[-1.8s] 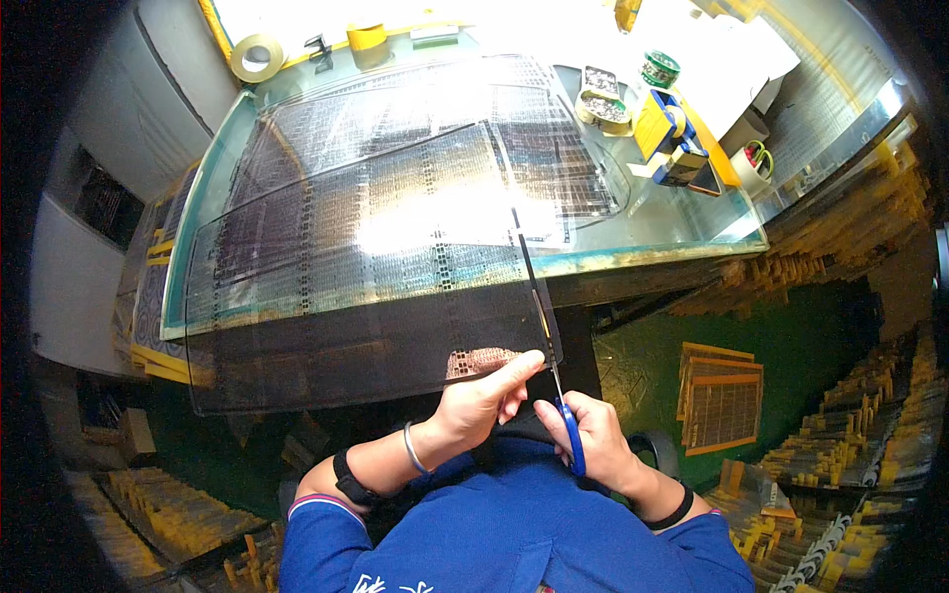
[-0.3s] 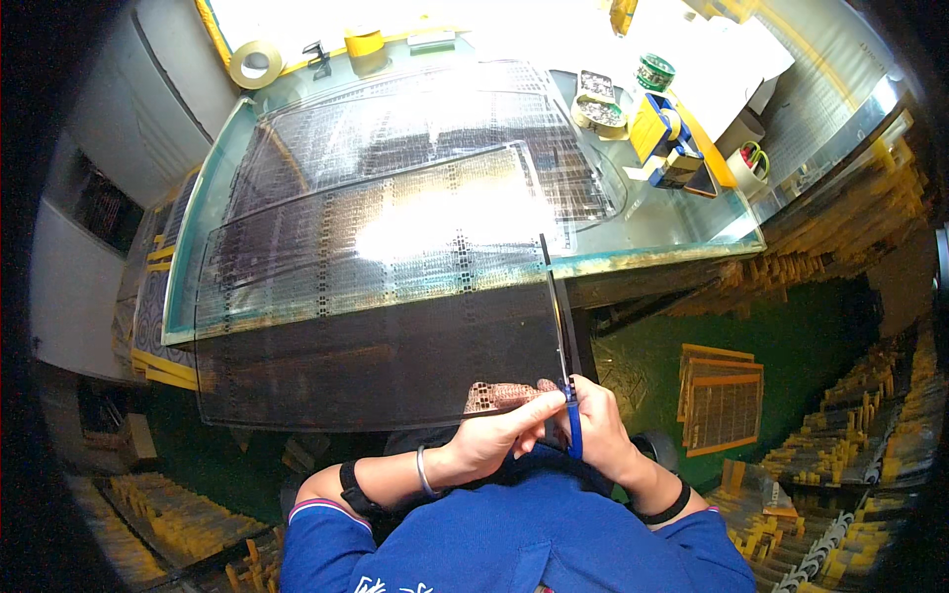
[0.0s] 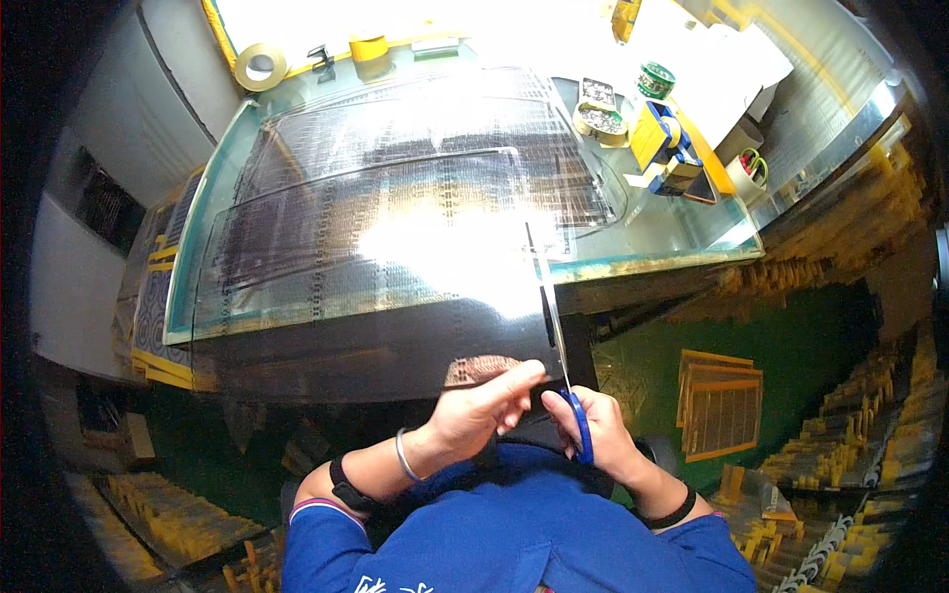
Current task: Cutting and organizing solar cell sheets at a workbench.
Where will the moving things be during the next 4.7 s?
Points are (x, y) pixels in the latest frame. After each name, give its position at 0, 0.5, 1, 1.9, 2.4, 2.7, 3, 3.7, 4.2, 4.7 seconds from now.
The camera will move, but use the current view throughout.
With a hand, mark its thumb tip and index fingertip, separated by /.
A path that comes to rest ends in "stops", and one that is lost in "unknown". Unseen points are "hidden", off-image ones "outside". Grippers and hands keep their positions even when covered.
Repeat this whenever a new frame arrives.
blue-handled scissors: (568, 384) (577, 293) (610, 270) (582, 307) (514, 365) (550, 346) (587, 322) (588, 379) (571, 393) (574, 392)
dark translucent patterned sheet: (383, 276) (370, 263) (383, 251) (377, 251) (387, 267) (383, 238) (310, 198) (395, 238) stops
left hand: (531, 367)/(534, 387) (465, 407)/(476, 387) (178, 365)/(190, 359) (216, 347)/(228, 369) (260, 346)/(273, 362) (257, 345)/(270, 338) (218, 341)/(234, 332) (495, 327)/(511, 325) (523, 331)/(530, 330) (542, 329)/(548, 325)
right hand: (550, 399)/(559, 423) (533, 338)/(554, 330) (562, 310)/(579, 301) (554, 346)/(569, 339) (509, 422)/(520, 408) (525, 395)/(538, 386) (552, 365)/(563, 361) (594, 402)/(554, 416) (592, 404)/(544, 444) (594, 398)/(555, 445)

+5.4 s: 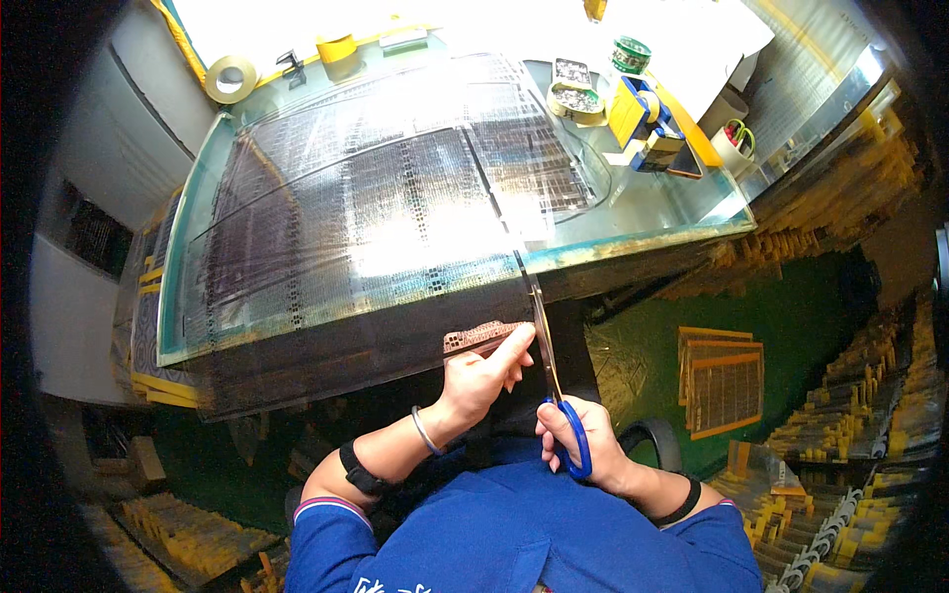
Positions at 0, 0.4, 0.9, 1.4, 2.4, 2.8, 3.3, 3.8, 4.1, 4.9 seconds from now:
dark translucent patterned sheet: (363, 267) (351, 277) (357, 290) (366, 297) (335, 268) (333, 273) (337, 282) (347, 290) (349, 293) (369, 301)
left hand: (527, 331)/(533, 340) (522, 346)/(528, 349) (527, 373)/(530, 386) (529, 393)/(534, 407) (480, 345)/(486, 358) (467, 335)/(482, 344) (487, 340)/(495, 349) (502, 355)/(511, 361) (507, 361)/(514, 366) (534, 391)/(540, 404)
right hand: (542, 407)/(542, 431) (537, 411)/(543, 434) (536, 408)/(544, 434) (543, 401)/(547, 426) (551, 409)/(562, 427) (552, 421)/(563, 435) (534, 420)/(551, 442) (528, 417)/(558, 433) (529, 416)/(556, 438) (538, 405)/(555, 422)

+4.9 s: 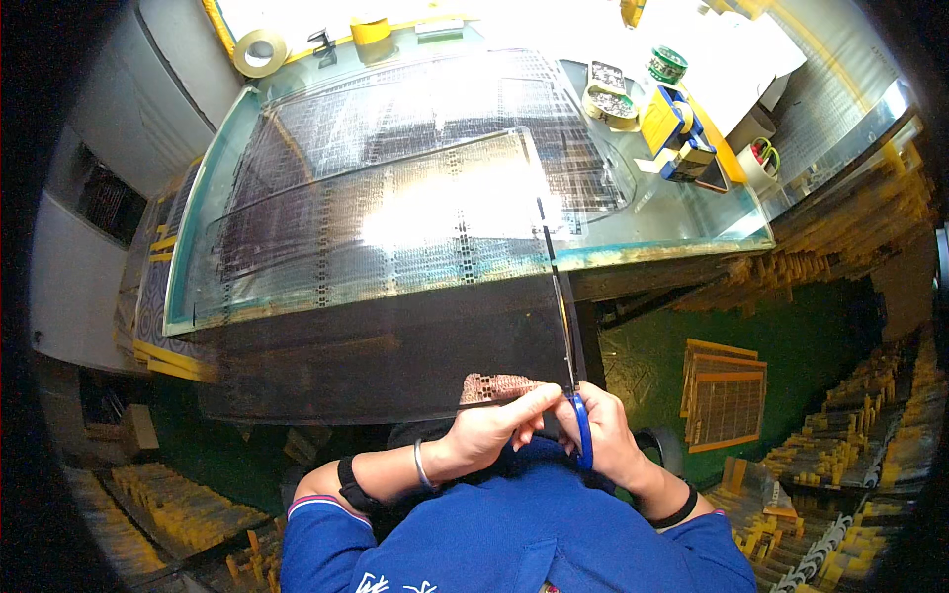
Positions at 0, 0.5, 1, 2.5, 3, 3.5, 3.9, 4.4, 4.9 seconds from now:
blue-handled scissors: (574, 381) (572, 374) (569, 382) (629, 181) (644, 290) (587, 388) (585, 386) (569, 392) (570, 388)
dark translucent patterned sheet: (391, 286) (394, 288) (389, 277) (358, 208) (345, 231) (398, 221) (395, 223) (392, 242) (390, 250)
left hand: (551, 390)/(555, 403) (554, 395)/(560, 406) (547, 385)/(549, 403) (465, 342)/(489, 336) (527, 336)/(534, 341) (544, 319)/(555, 320) (540, 319)/(550, 318) (548, 330)/(556, 330) (547, 344)/(552, 346)
right hand: (552, 403)/(566, 422) (557, 396)/(557, 402) (549, 405)/(560, 419) (596, 166)/(589, 168) (662, 309)/(606, 325) (614, 399)/(557, 440) (614, 388)/(559, 442) (562, 412)/(552, 440) (557, 408)/(555, 431)

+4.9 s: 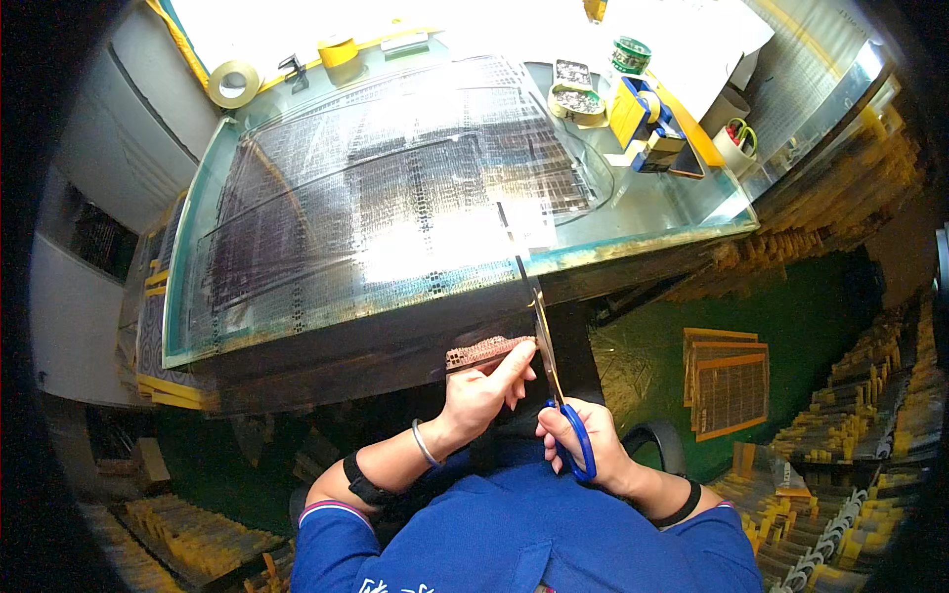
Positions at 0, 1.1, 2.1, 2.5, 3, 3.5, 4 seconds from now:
dark translucent patterned sheet: (365, 271) (379, 288) (343, 263) (346, 265) (351, 275) (357, 288) (367, 296)
left hand: (526, 348)/(533, 349) (538, 397)/(546, 406) (486, 345)/(498, 352) (482, 338)/(490, 350) (499, 345)/(504, 352) (514, 359)/(520, 366) (528, 378)/(531, 396)
right hand: (543, 411)/(545, 433) (556, 393)/(551, 422) (554, 417)/(567, 435) (556, 423)/(562, 435) (540, 420)/(553, 442) (533, 416)/(558, 437) (537, 409)/(560, 425)

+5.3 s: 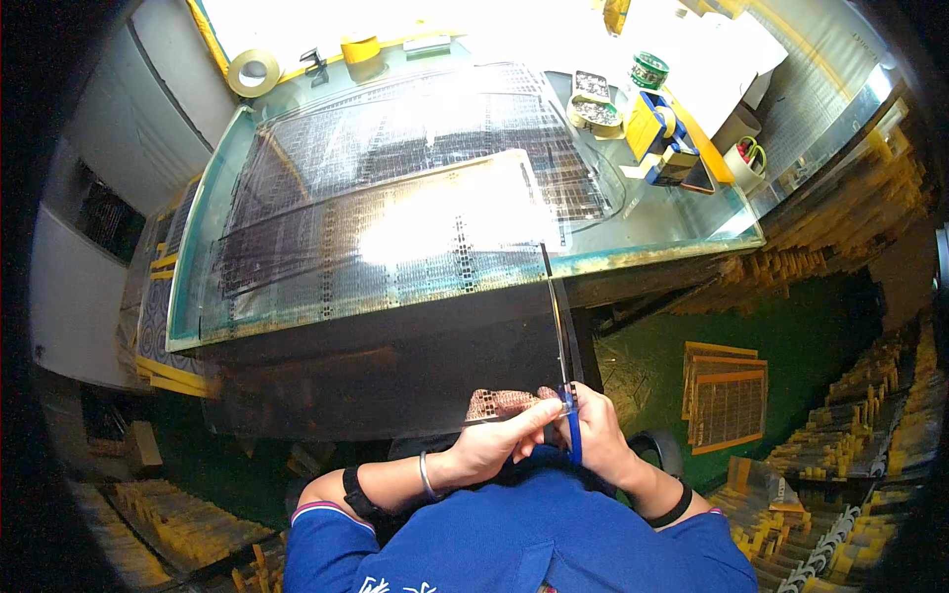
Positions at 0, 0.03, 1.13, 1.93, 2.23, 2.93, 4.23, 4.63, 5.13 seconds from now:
blue-handled scissors: (566, 382) (567, 382) (621, 277) (718, 301) (765, 319) (787, 317) (732, 200) stops
dark translucent patterned sheet: (390, 299) (390, 299) (370, 264) (417, 277) (446, 286) (371, 173) (434, 185) (419, 204) (419, 204)
left hand: (551, 403)/(552, 420) (552, 403)/(552, 422) (418, 401)/(426, 386) (239, 362)/(238, 350) (240, 268)/(224, 226) (182, 156)/(203, 156) (340, 271)/(311, 237) (258, 249)/(241, 226) (263, 250)/(242, 238)
right hand: (551, 403)/(547, 401) (551, 403)/(548, 401) (559, 312)/(582, 305) (659, 296)/(684, 298) (703, 293)/(731, 301) (775, 331)/(744, 305) (723, 206)/(742, 213) (709, 200)/(721, 196) (711, 226)/(705, 216)

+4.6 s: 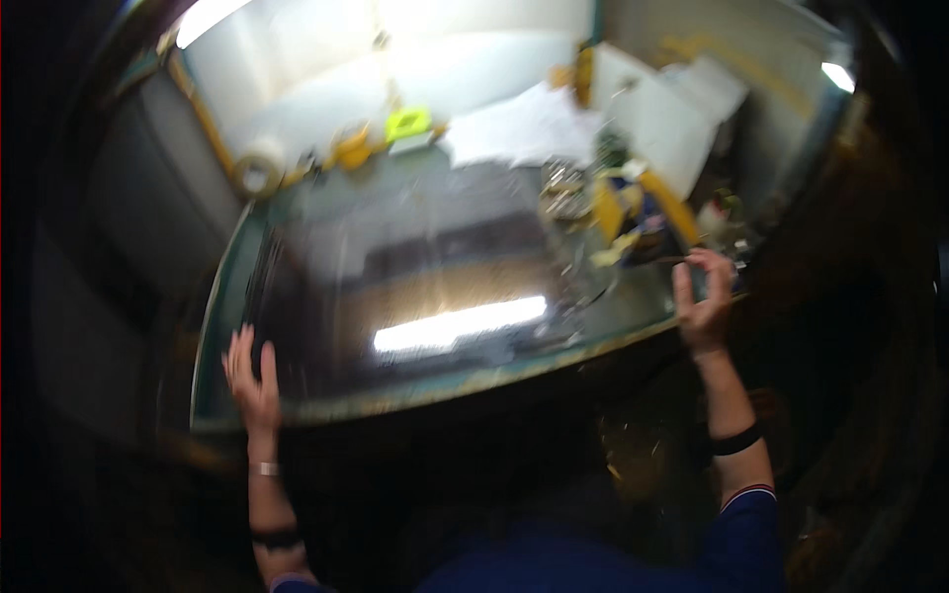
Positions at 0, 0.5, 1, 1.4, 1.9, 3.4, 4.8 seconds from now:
left hand: (277, 350)/(261, 329) (282, 351)/(262, 339) (287, 354)/(267, 342) (275, 345)/(258, 338) (270, 343)/(257, 339) (276, 343)/(268, 336) (259, 341)/(248, 337)
right hand: (678, 267)/(688, 260) (688, 290)/(680, 281) (687, 306)/(679, 293) (670, 303)/(663, 291) (668, 303)/(662, 294) (665, 303)/(662, 300) (660, 304)/(660, 303)

